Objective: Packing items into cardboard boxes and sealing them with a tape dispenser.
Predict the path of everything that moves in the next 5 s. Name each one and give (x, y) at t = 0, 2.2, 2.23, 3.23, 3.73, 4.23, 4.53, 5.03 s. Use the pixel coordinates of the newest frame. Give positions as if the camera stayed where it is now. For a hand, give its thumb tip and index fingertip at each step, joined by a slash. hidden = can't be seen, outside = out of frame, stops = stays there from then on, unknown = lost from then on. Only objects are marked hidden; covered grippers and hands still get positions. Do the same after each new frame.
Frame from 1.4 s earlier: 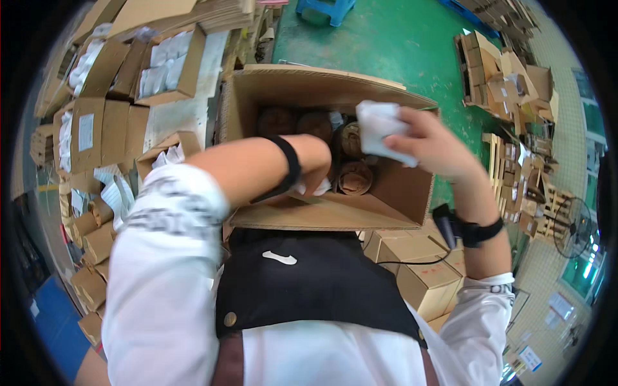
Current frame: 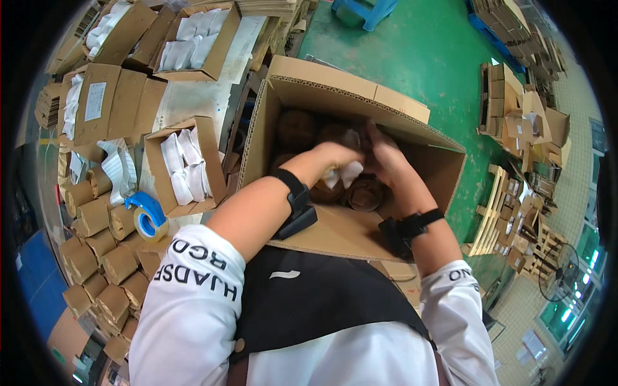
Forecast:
left hand: (367, 168)/(359, 174) (319, 159)/(318, 165) (302, 171)/(303, 172) (326, 198)/(322, 187) (113, 216)/(110, 207) (119, 164)/(119, 162) (110, 168)/(111, 170) (167, 184)/(156, 185)
right hand: (369, 127)/(358, 134) (350, 155)/(346, 144) (345, 152)/(341, 140) (329, 173)/(327, 157) (318, 149)/(325, 137) (458, 233)/(455, 208) (352, 224)/(347, 190) (129, 186)/(133, 175)

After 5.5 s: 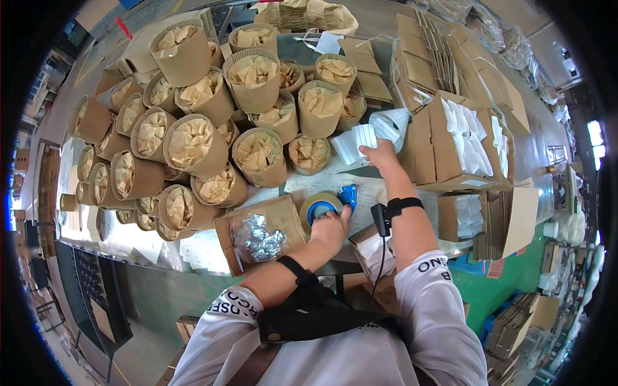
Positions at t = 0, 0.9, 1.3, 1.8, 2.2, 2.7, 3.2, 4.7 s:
long strip of white labels: (365, 139) (464, 239) (403, 35) (274, 164) (403, 189) (467, 297) (477, 332) (447, 311)
shorter white label strip: hidden hidden (406, 189) (389, 85) stops
left hand: (348, 226)/(343, 207) (477, 202)/(472, 200) outside (217, 122)/(240, 99) (408, 235)/(411, 226) (475, 289)/(475, 284) (450, 299)/(459, 268) (441, 316)/(440, 311)
right hand: (359, 148)/(362, 148) (449, 299)/(447, 287) (456, 184)/(455, 178) (394, 169)/(397, 147) unknown

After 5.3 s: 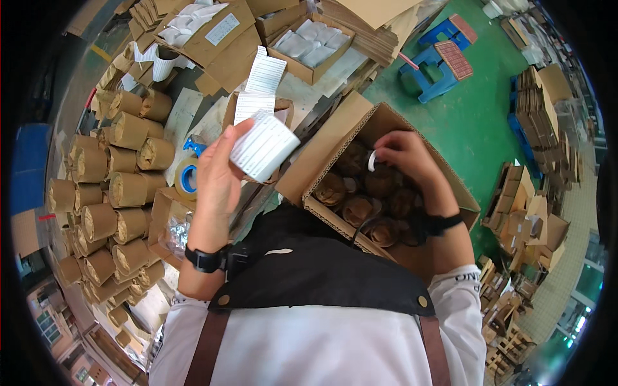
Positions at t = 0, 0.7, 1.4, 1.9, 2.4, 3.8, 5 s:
long strip of white labels: (261, 130) (274, 161) (264, 154) (269, 159) (269, 164) (283, 159) (289, 153)
small white label: (372, 160) hidden hidden (337, 187) hidden hidden hidden
left hand: (226, 126)/(255, 123) (290, 195)/(286, 165) (231, 155)/(262, 150) (242, 159)/(271, 156) (251, 166)/(271, 160) (266, 157)/(279, 148) (264, 146)/(297, 147)
right hand: (377, 152)/(376, 148) (335, 169)/(339, 144) (337, 195)/(337, 183) (343, 179)/(347, 162) (339, 180)/(345, 163) (386, 179)/(397, 176) (379, 185)/(376, 182)

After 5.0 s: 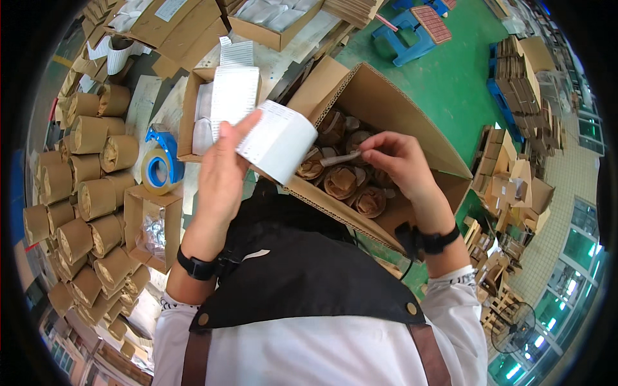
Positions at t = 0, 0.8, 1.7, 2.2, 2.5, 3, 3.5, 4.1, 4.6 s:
long strip of white labels: (261, 127) (263, 138) (263, 122) (263, 124) (262, 127) (267, 129) (267, 130) (292, 121) (260, 114)
small white label: (341, 158) (341, 183) stops
left hand: (230, 124)/(269, 120) (287, 167)/(276, 117) (223, 118)/(255, 110) (231, 117)/(261, 109) (233, 116)/(264, 107) (240, 116)/(269, 109) (244, 120)/(268, 113) (310, 166)/(313, 130) (204, 100)/(240, 94)
right hand: (365, 155)/(362, 152) (365, 128)/(370, 130) (382, 176)/(390, 167) (390, 169)/(400, 161) (400, 172)/(401, 166) (394, 175)/(399, 164) (387, 175)/(398, 163) (350, 161)/(342, 122) (409, 170)/(410, 166)

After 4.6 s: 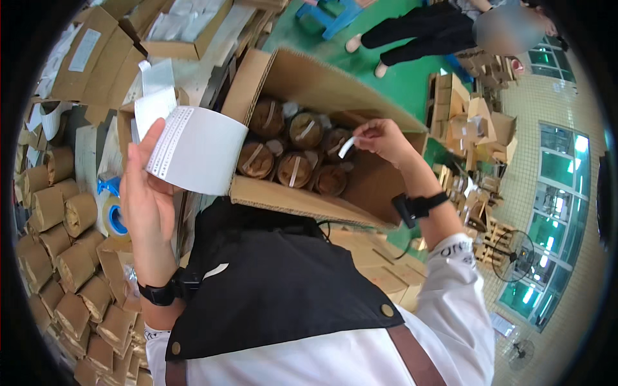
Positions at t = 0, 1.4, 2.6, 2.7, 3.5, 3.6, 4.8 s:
long strip of white labels: (185, 140) (27, 178) (67, 134) stops
small white label: (347, 147) hidden hidden hidden hidden hidden (326, 185)
bunch of clear bags with metal parts: (134, 280) (134, 280) (134, 280) (142, 270) (101, 285) (99, 278) (254, 96)
right hand: (354, 141)/(354, 137) (353, 109)/(350, 100) (166, 209)/(145, 178) (146, 220)/(128, 197) (169, 206)/(156, 185) (165, 207)/(153, 187) (312, 139)/(314, 135)

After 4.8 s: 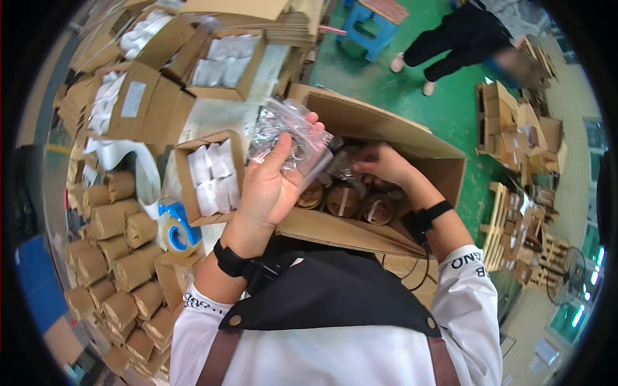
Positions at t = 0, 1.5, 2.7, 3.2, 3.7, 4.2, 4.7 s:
bunch of clear bags with metal parts: (288, 140) (254, 190) (166, 258) (194, 294) hidden hidden hidden
flat cardboard sheet: (196, 6) (196, 6) (196, 6) (196, 6) outside outside (393, 179)
left hand: (285, 135)/(300, 118) (231, 177)/(242, 164) (165, 250)/(167, 244) (184, 278)/(174, 276) (244, 32)/(251, 2) outside (250, 142)/(251, 93)
right hand: (355, 169)/(357, 164) (312, 181)/(317, 173) (377, 202)/(378, 195) (368, 205)/(367, 196) (370, 255)/(369, 231) (477, 252)/(531, 212) (463, 207)/(458, 192)

